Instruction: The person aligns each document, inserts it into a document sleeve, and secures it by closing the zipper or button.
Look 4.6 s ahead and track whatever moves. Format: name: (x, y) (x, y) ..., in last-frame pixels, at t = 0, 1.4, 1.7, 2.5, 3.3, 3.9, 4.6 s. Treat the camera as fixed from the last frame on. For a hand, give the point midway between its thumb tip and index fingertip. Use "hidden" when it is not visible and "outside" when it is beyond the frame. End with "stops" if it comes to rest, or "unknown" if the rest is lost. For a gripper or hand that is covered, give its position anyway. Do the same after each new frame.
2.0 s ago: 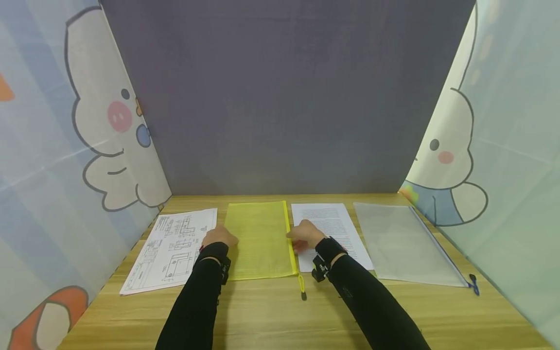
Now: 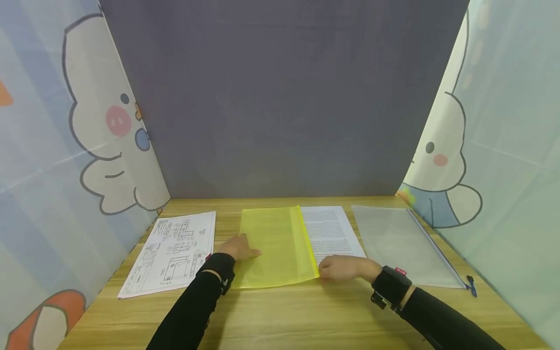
left hand: (248, 250) (314, 280) (313, 281) unknown
right hand: (326, 283) (326, 297) (328, 299) (328, 297) (325, 289) (324, 286) (322, 282)

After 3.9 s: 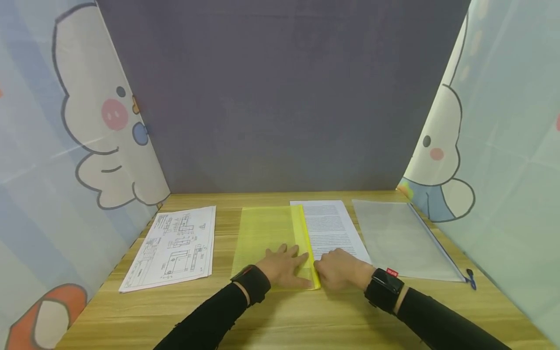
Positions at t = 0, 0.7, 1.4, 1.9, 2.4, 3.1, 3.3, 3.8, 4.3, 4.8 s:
right hand: (324, 280) (322, 277) (320, 274) (319, 270) (319, 269) (318, 267) (319, 266) (319, 264) stops

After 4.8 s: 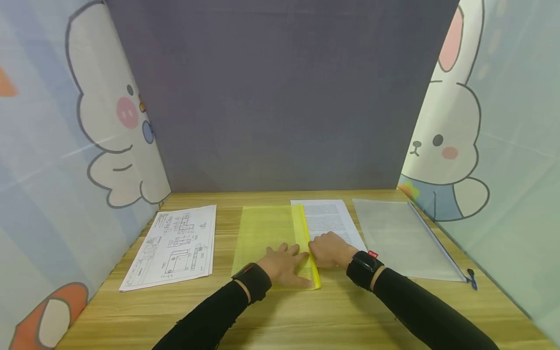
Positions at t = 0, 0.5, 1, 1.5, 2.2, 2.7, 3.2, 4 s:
right hand: (318, 261) (318, 258) (317, 256) (316, 253) (316, 252) (315, 249) (314, 248) (313, 243)

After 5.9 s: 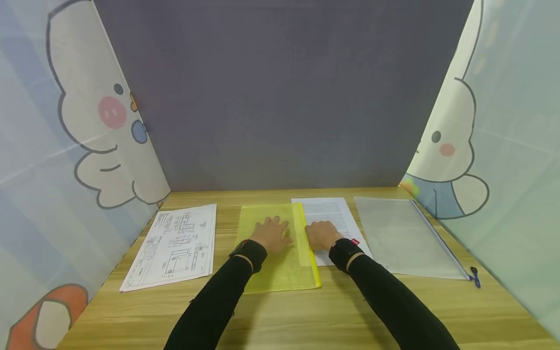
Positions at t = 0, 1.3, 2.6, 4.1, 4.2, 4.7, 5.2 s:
yellow mesh zipper document sleeve: (275, 244) (273, 248) (274, 261) stops
right hand: (313, 242) (312, 242) (317, 255) (314, 246) (314, 246) (314, 243) (314, 241)

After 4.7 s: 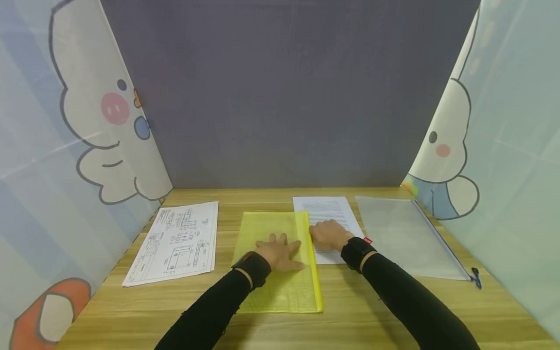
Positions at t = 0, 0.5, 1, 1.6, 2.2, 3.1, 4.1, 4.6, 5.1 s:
yellow mesh zipper document sleeve: (276, 259) (276, 259) (276, 258) (277, 259) (276, 259) (276, 260) (278, 266) (276, 269) (276, 275)

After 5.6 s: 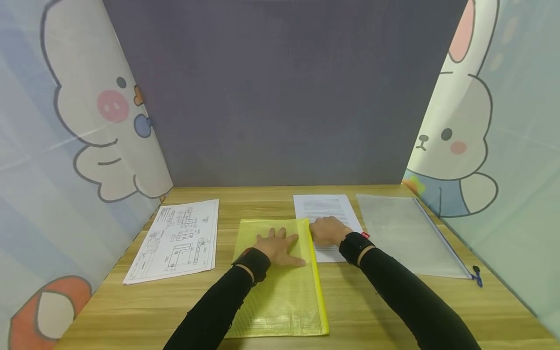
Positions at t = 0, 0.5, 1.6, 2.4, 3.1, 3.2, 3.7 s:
right hand: (315, 241) (314, 236) (314, 228) (315, 222) (312, 222) (308, 225) (289, 259)

